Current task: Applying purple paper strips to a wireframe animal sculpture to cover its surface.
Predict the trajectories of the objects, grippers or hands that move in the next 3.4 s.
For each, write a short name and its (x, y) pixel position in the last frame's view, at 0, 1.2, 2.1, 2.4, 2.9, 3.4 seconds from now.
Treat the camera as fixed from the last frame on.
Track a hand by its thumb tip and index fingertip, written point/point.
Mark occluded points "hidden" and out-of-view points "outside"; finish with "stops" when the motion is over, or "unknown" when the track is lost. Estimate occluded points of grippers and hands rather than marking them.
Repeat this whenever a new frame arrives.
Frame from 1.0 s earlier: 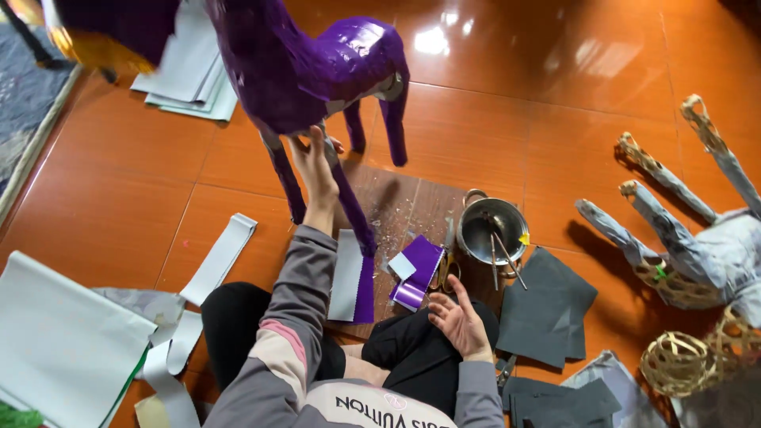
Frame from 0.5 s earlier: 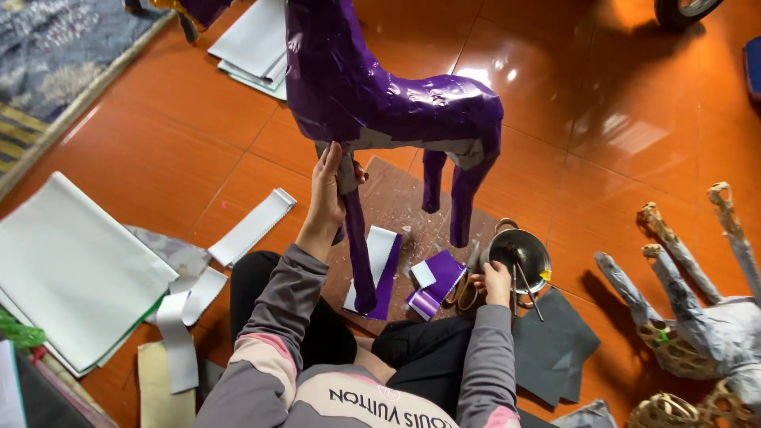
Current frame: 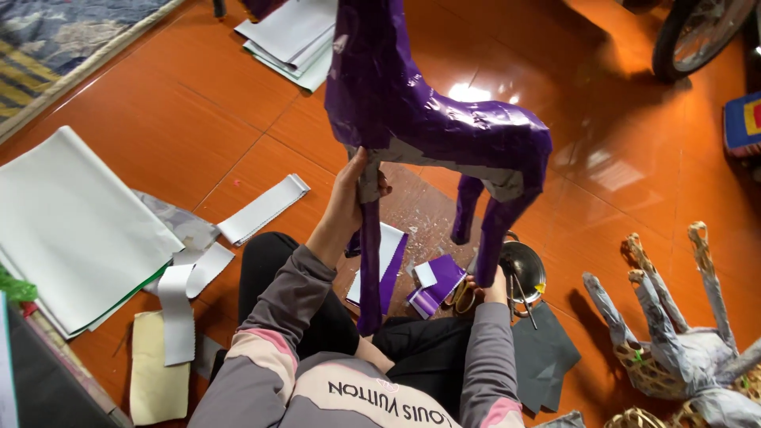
purple paper-covered animal sculpture: (422, 128) (451, 159) (467, 156) (480, 167) (456, 152) (443, 194)
left hand: (362, 151)/(376, 159) (382, 180)/(401, 195) (401, 194)/(411, 202) (396, 190)/(411, 206) (377, 110)/(395, 134) unknown
right hand: (475, 279)/(485, 279) (447, 190)/(420, 168) (400, 200)/(411, 131) (416, 215)/(421, 156) (426, 279)/(440, 267) (415, 236)/(415, 243)

